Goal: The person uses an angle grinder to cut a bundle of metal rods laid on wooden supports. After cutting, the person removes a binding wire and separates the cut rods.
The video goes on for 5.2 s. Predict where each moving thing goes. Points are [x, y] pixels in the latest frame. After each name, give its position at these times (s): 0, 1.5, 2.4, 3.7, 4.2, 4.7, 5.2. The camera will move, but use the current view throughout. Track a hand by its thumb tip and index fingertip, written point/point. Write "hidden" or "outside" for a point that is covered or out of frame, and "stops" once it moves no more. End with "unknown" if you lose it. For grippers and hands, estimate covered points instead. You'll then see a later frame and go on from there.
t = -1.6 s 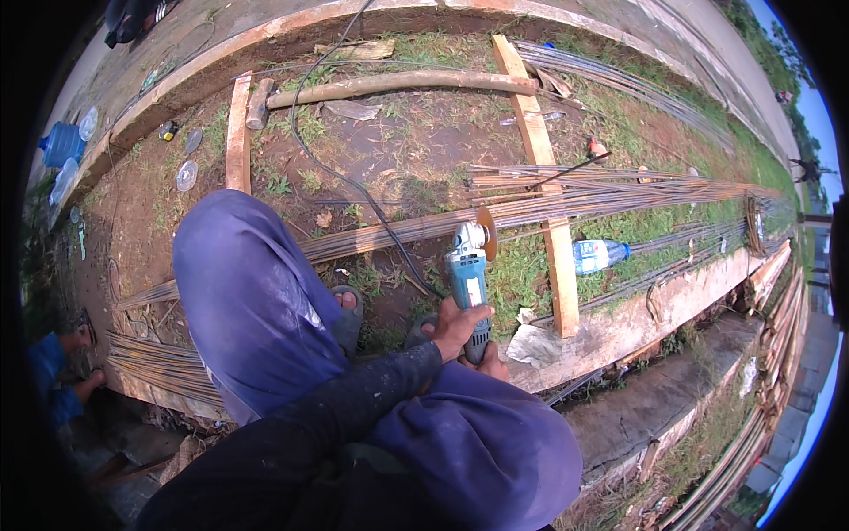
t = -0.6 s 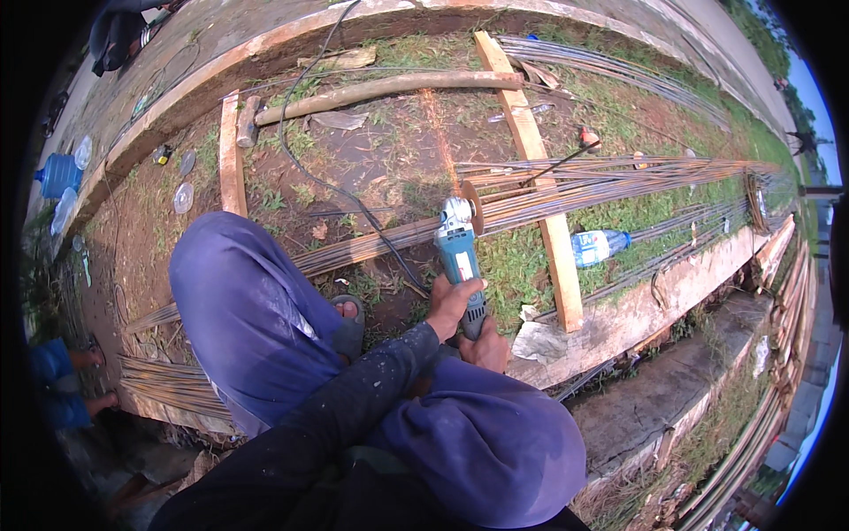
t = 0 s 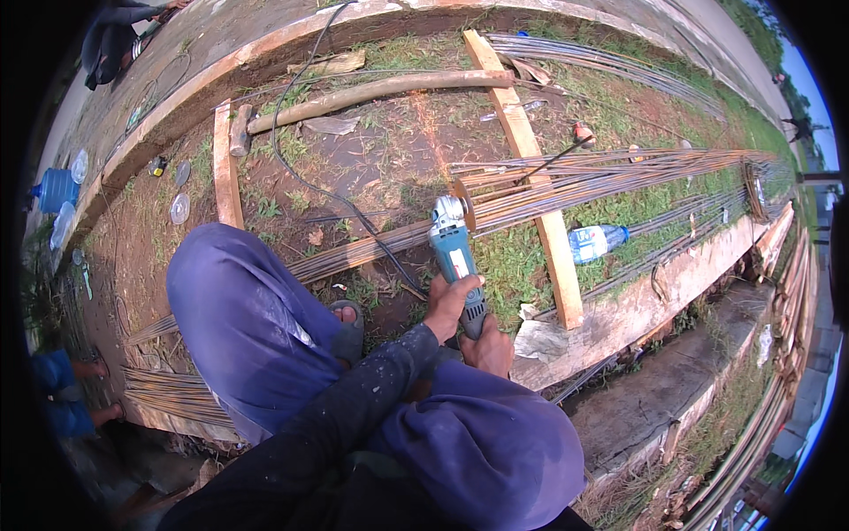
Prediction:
left hand: [477, 279]/[473, 278] [479, 286]/[475, 288] stops

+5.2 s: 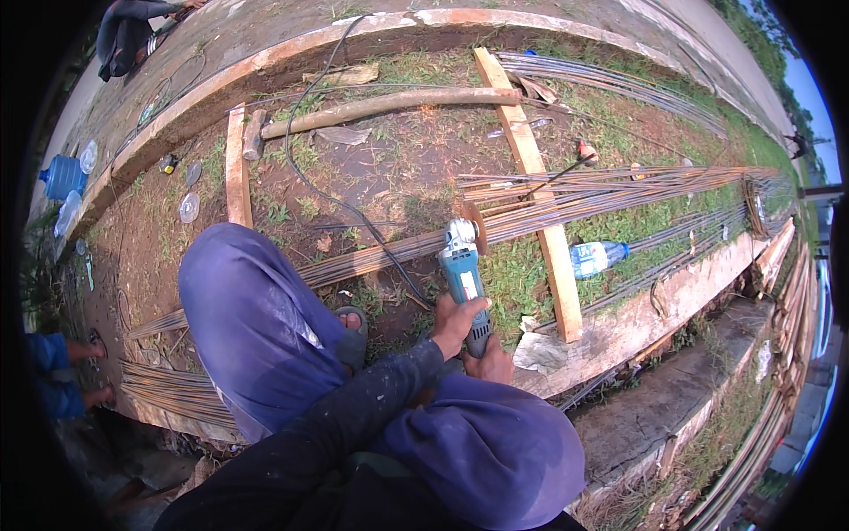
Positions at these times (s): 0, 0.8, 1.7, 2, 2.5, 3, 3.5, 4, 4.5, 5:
teal angle grinder: [462, 275] [459, 270] [423, 254] [391, 230] [329, 226] [335, 210] [363, 199] [358, 195] [374, 196] [374, 196]
short dark metal rod: [554, 178] [554, 178] [554, 178] [554, 178] [554, 178] [554, 178] [554, 178] [560, 171] [573, 184] [610, 293]
bunch of cut steel rods: [576, 181] [576, 181] [576, 181] [576, 181] [576, 181] [576, 181] [576, 181] [576, 181] [606, 179] [564, 184]
left hand: [485, 301]/[480, 298] [483, 293]/[478, 293] [449, 278]/[447, 272] [415, 248]/[414, 247] [331, 229]/[346, 231] [312, 224]/[349, 216] [367, 229]/[358, 220] [361, 218]/[336, 207] [487, 208]/[480, 164] [460, 206]/[458, 187]
right hand: [465, 353]/[486, 347] [466, 349]/[486, 340] [440, 340]/[472, 310] [414, 323]/[443, 287] [473, 288]/[486, 277] [344, 308]/[347, 322] [339, 289]/[357, 286] [573, 170]/[583, 163] [611, 171]/[574, 184] [679, 302]/[646, 315]

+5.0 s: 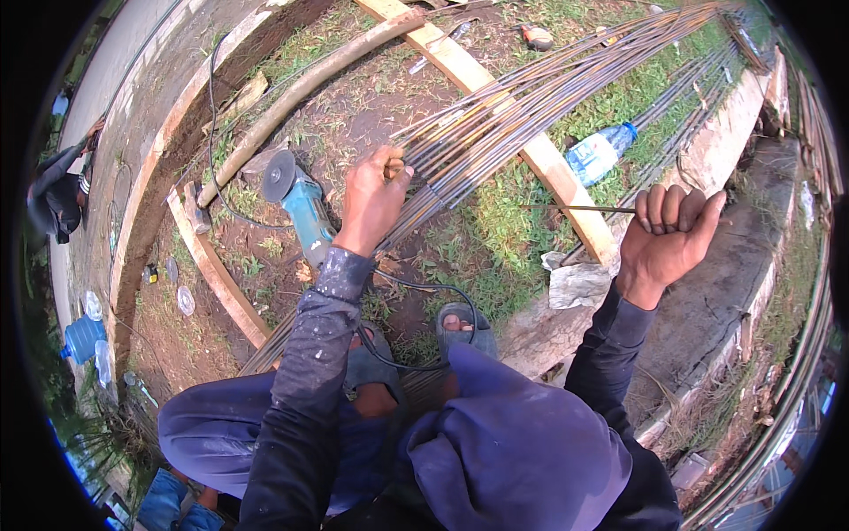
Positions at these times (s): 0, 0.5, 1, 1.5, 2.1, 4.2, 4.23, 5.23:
short dark metal rod: [630, 210] [602, 287] [531, 306] [530, 254] [586, 136] [552, 199] [538, 198] [538, 198]
bunch of cut steel rods: [511, 90] [531, 89] [529, 83] [518, 86] [511, 91] [521, 105] [516, 104] [503, 85]
left hand: [409, 171]/[398, 150] [483, 186]/[488, 112] [472, 164]/[485, 89] [459, 141]/[468, 87] [457, 138]/[454, 117] [468, 151]/[461, 134] [468, 149]/[460, 131] [466, 132]/[462, 134]
right hand: [725, 203]/[686, 232] [653, 361]/[622, 296] [544, 339]/[538, 344] [548, 298]/[542, 274] [570, 148]/[572, 147] [530, 243]/[533, 229] [526, 238]/[528, 217] [454, 193]/[444, 174]

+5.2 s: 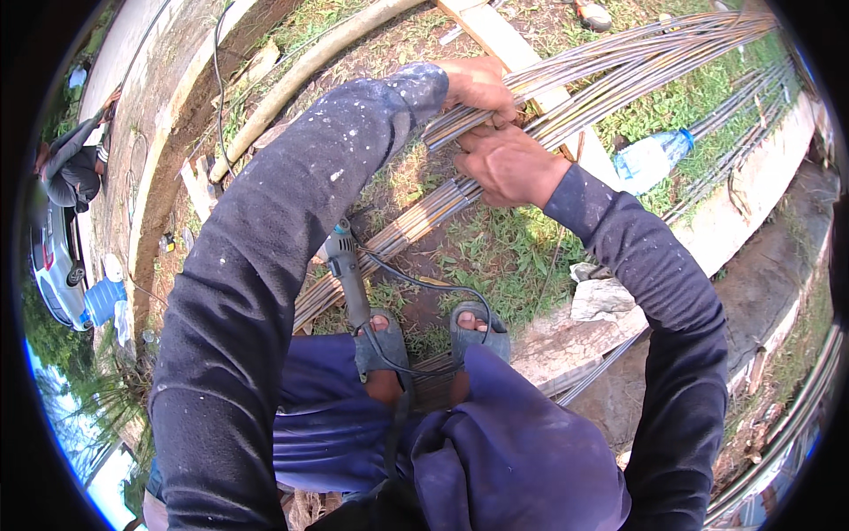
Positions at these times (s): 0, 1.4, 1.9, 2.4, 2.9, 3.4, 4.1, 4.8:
teal angle grinder: [340, 240] [340, 240] [340, 240] [340, 240] [340, 240] [340, 240] [340, 240] [332, 268]
short dark metal rod: [560, 232] [559, 222] [583, 235] [609, 241] [637, 105] [541, 67] [556, 64] [556, 64]
bunch of cut steel rods: [550, 72] [566, 84] [577, 98] [577, 86] [559, 65] [525, 71] [561, 67] [561, 67]
left hand: [501, 122]/[497, 121] [503, 141]/[493, 118] [515, 152]/[501, 133] [498, 130]/[487, 111] [490, 114]/[479, 89] [492, 118]/[477, 91] [303, 79]/[288, 91] [315, 220]/[345, 210]
right hand: [483, 185]/[472, 162] [542, 265]/[554, 266] [560, 278]/[563, 279] [623, 282]/[627, 272] [626, 103]/[629, 102] [562, 62]/[582, 68] [405, 239]/[434, 225] [400, 349]/[390, 334]

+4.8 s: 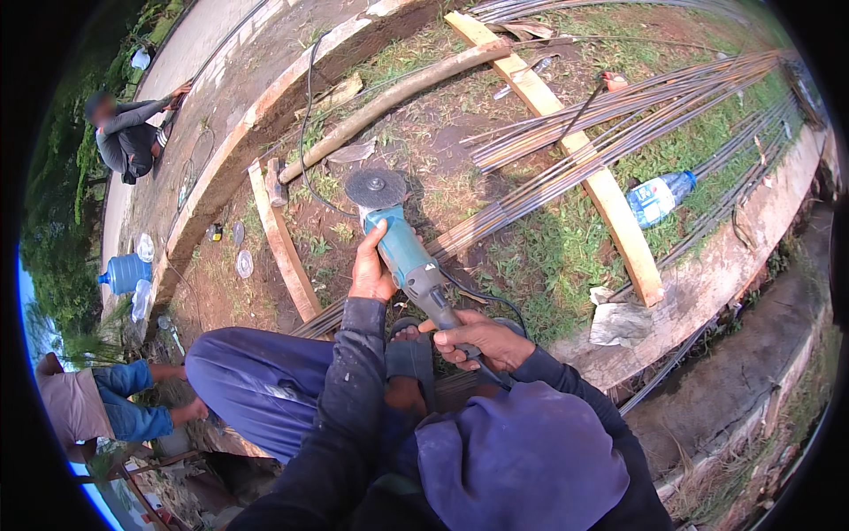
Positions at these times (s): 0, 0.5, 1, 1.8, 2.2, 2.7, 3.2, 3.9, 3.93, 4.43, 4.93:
teal angle grinder: [398, 244] [445, 229] [506, 279] [502, 260] [501, 257] [497, 250] [503, 257] [504, 259] [503, 259] [496, 245] [493, 238]
left hand: [380, 220]/[404, 222] [446, 211]/[463, 207] [527, 275]/[518, 271] [527, 264]/[521, 265] [529, 260]/[523, 265] [522, 253]/[518, 255] [528, 263]/[522, 266] [528, 265]/[520, 267] [528, 266]/[521, 269] [521, 249]/[517, 252] [519, 240]/[514, 245]
right hand: [438, 334]/[429, 326] [485, 359]/[479, 331] [524, 365]/[547, 351] [530, 354]/[552, 343] [532, 350]/[553, 342] [527, 344]/[550, 333] [528, 348]/[551, 338] [528, 348]/[550, 341] [528, 348]/[550, 341] [529, 337]/[548, 327] [528, 328]/[545, 317]

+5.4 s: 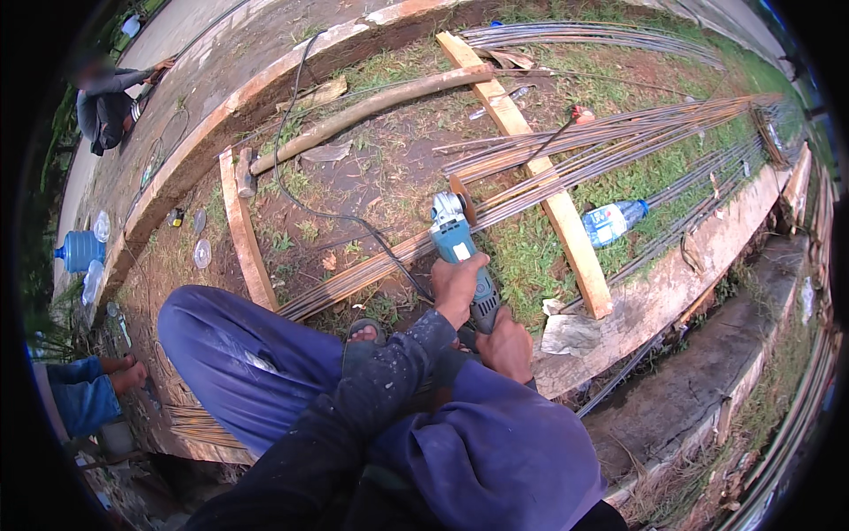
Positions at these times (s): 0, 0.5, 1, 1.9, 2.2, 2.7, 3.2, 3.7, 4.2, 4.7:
teal angle grinder: [458, 246] [465, 270] [458, 256] [464, 265] [470, 281] [461, 257] [466, 269] [459, 254] [473, 280] [463, 258]
left hand: [484, 258]/[476, 259] [491, 282]/[484, 283] [485, 268]/[479, 270] [491, 275]/[483, 277] [495, 293]/[488, 292] [487, 266]/[481, 269] [491, 279]/[485, 282] [485, 263]/[480, 267] [497, 292]/[489, 292] [488, 267]/[482, 269]
right hand: [483, 333]/[501, 322] [485, 346]/[503, 338] [483, 342]/[502, 333] [485, 347]/[504, 336] [486, 363]/[507, 353] [483, 339]/[504, 331] [485, 342]/[505, 332] [481, 335]/[503, 327] [486, 349]/[507, 340] [485, 341]/[505, 329]

